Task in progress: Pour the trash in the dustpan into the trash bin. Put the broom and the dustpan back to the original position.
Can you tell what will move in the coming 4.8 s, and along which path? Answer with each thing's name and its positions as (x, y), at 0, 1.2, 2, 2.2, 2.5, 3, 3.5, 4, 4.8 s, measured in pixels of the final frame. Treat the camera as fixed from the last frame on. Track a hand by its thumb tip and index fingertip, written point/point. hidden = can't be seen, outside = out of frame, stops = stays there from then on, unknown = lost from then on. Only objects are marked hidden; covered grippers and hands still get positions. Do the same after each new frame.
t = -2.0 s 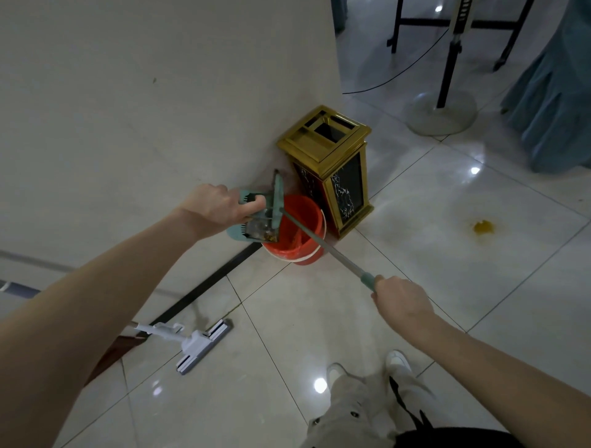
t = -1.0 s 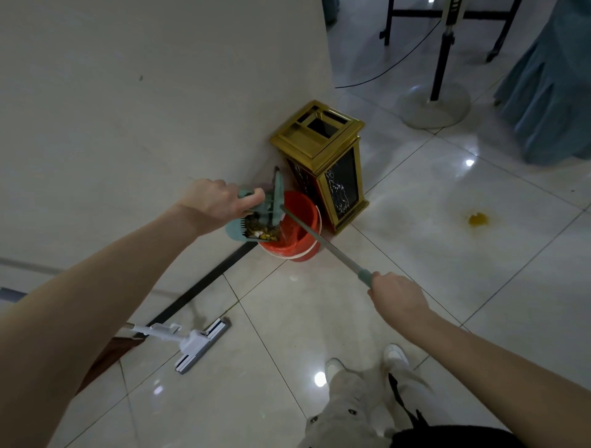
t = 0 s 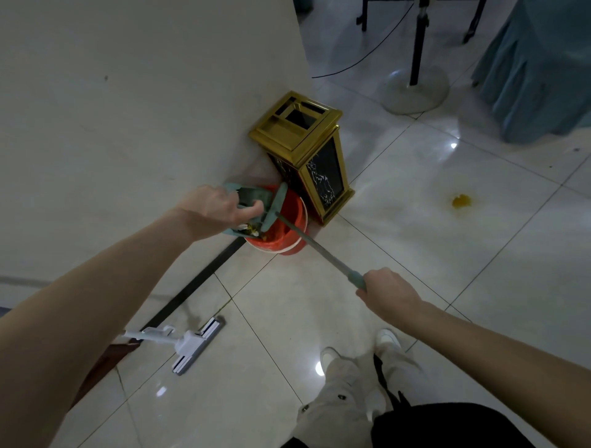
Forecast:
green long-handled dustpan: (249, 198) (248, 216) (235, 213) (234, 216) (225, 227) (199, 298) (171, 355) (130, 373) (130, 306)
green broom with metal handle: (316, 246) (309, 242) (327, 244) (314, 244) (305, 248) (274, 255) (226, 293) (168, 320) (134, 276)
pile of trash scraps: (254, 228) (269, 228) stops
left hand: (234, 207)/(259, 199) (217, 215)/(242, 199) (205, 206)/(210, 188) (205, 212)/(212, 193) (192, 214)/(191, 190) (121, 281)/(107, 255) (103, 344)/(88, 320) (101, 345)/(94, 321) (120, 276)/(121, 258)
right hand: (358, 287)/(368, 290) (344, 280)/(354, 287) (371, 275)/(379, 277) (361, 278)/(371, 283) (352, 279)/(356, 280) (333, 271)/(336, 261) (292, 300)/(282, 287) (217, 318)/(210, 312) (157, 265)/(147, 259)

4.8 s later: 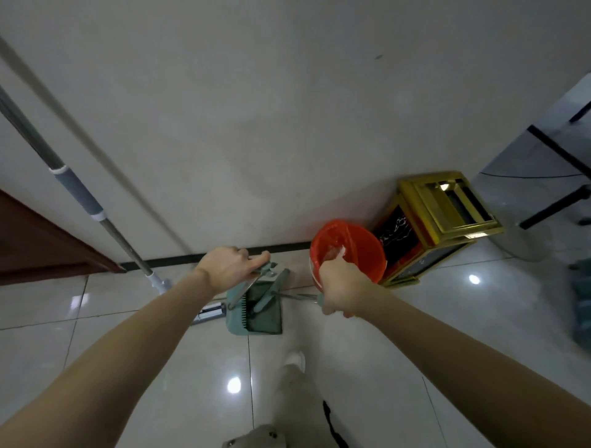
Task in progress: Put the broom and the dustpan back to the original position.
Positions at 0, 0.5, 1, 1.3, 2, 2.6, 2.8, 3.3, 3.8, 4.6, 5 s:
green long-handled dustpan: (251, 310) (248, 261) (234, 236) (238, 229) (247, 223) (255, 225) (258, 228) (266, 237) (270, 232) (264, 235) (281, 295)
green broom with metal handle: (299, 297) (285, 244) (258, 214) (253, 195) (258, 162) (265, 148) (268, 151) (282, 160) (283, 155) (280, 159) (310, 282)
left hand: (261, 269)/(269, 246) (256, 232)/(267, 219) (243, 205)/(261, 198) (249, 204)/(264, 195) (276, 197)/(284, 180) (287, 204)/(290, 180) (290, 211)/(294, 189) (301, 224)/(306, 203) (300, 214)/(308, 191) (294, 218)/(308, 189) (247, 182)/(252, 167)
right hand: (330, 303)/(335, 295) (303, 237)/(304, 235) (270, 201)/(272, 197) (268, 181)/(275, 177) (279, 143)/(284, 140) (286, 127)/(293, 123) (288, 131)/(295, 129) (300, 141)/(309, 138) (299, 138)/(309, 136) (294, 142)/(304, 135) (243, 119)/(249, 106)

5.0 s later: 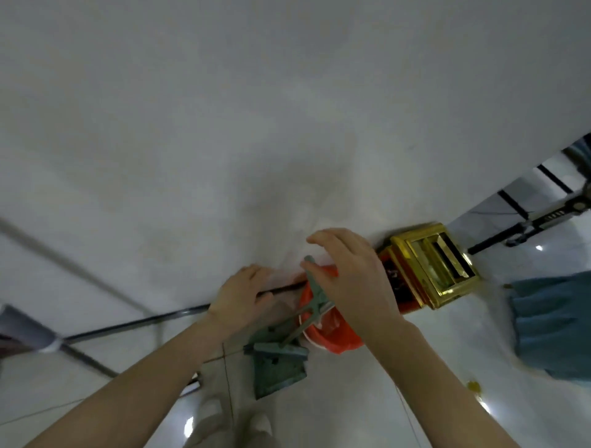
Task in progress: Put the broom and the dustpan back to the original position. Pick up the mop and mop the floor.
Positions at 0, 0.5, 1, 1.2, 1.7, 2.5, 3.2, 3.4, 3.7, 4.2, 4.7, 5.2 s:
white sponge mop with metal pole: (32, 333) (32, 333) (32, 333) (4, 294) (33, 291) outside outside outside outside outside (22, 436) outside
left hand: (271, 290)/(273, 267) (68, 362)/(38, 337) outside (12, 307)/outside (17, 298)/outside outside outside outside outside outside outside outside
right hand: (305, 260)/(310, 241) (43, 350)/outside outside outside outside outside outside outside outside (1, 447)/outside (14, 420)/outside outside

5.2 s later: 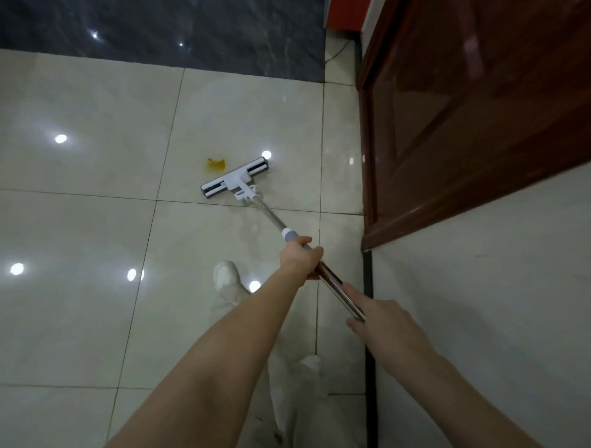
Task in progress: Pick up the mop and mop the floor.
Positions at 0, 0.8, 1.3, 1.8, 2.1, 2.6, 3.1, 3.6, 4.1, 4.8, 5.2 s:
white sponge mop with metal pole: (318, 265) (202, 140) (212, 186) (255, 272) (250, 251) (202, 146) (184, 125) (249, 225) (299, 312) (168, 199) outside
left hand: (319, 252)/(313, 240) (210, 136)/(211, 129) (221, 179)/(222, 170) (260, 253)/(251, 238) (250, 231)/(241, 220) (206, 137)/(198, 132) (189, 119)/(182, 111) (251, 213)/(241, 203) (299, 291)/(281, 272) (181, 186)/(169, 173) (18, 106)/(14, 102)
right hand: (345, 314)/(341, 274) (207, 159)/(208, 134) (215, 210)/(217, 179) (262, 319)/(261, 275) (252, 283)/(253, 248) (201, 161)/(202, 138) (185, 137)/(185, 116) (263, 256)/(255, 223) (329, 374)/(316, 322) (176, 242)/(161, 197) outside

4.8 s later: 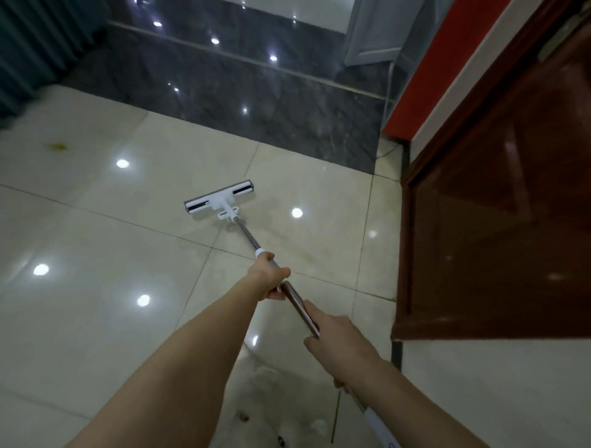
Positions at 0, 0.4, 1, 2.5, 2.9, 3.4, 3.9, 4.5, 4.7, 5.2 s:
white sponge mop with metal pole: (286, 287) (189, 202) (111, 129) outside (37, 104) (92, 129) (48, 110) outside outside (36, 130)
left hand: (288, 273)/(276, 257) (192, 194)/(186, 187) (112, 131)/(106, 132) (6, 91)/(1, 95) (40, 105)/(37, 109) (94, 128)/(85, 137) (44, 108)/(40, 115) outside outside (35, 130)/(28, 139)
right hand: (307, 335)/(297, 294) (201, 226)/(185, 196) (123, 128)/(115, 122) outside (36, 99)/(33, 93) (90, 127)/(83, 116) (47, 106)/(42, 99) outside outside (46, 119)/(26, 118)

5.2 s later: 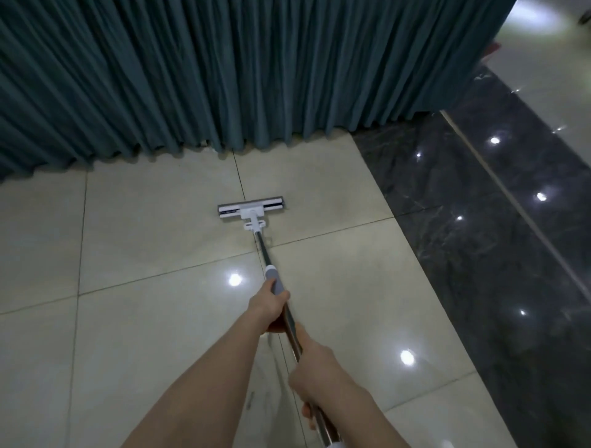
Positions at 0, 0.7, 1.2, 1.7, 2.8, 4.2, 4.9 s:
white sponge mop with metal pole: (286, 314) outside outside outside outside outside outside
left hand: (287, 292)/(275, 279) outside outside outside outside outside outside
right hand: (306, 367)/(291, 314) outside outside outside outside outside outside

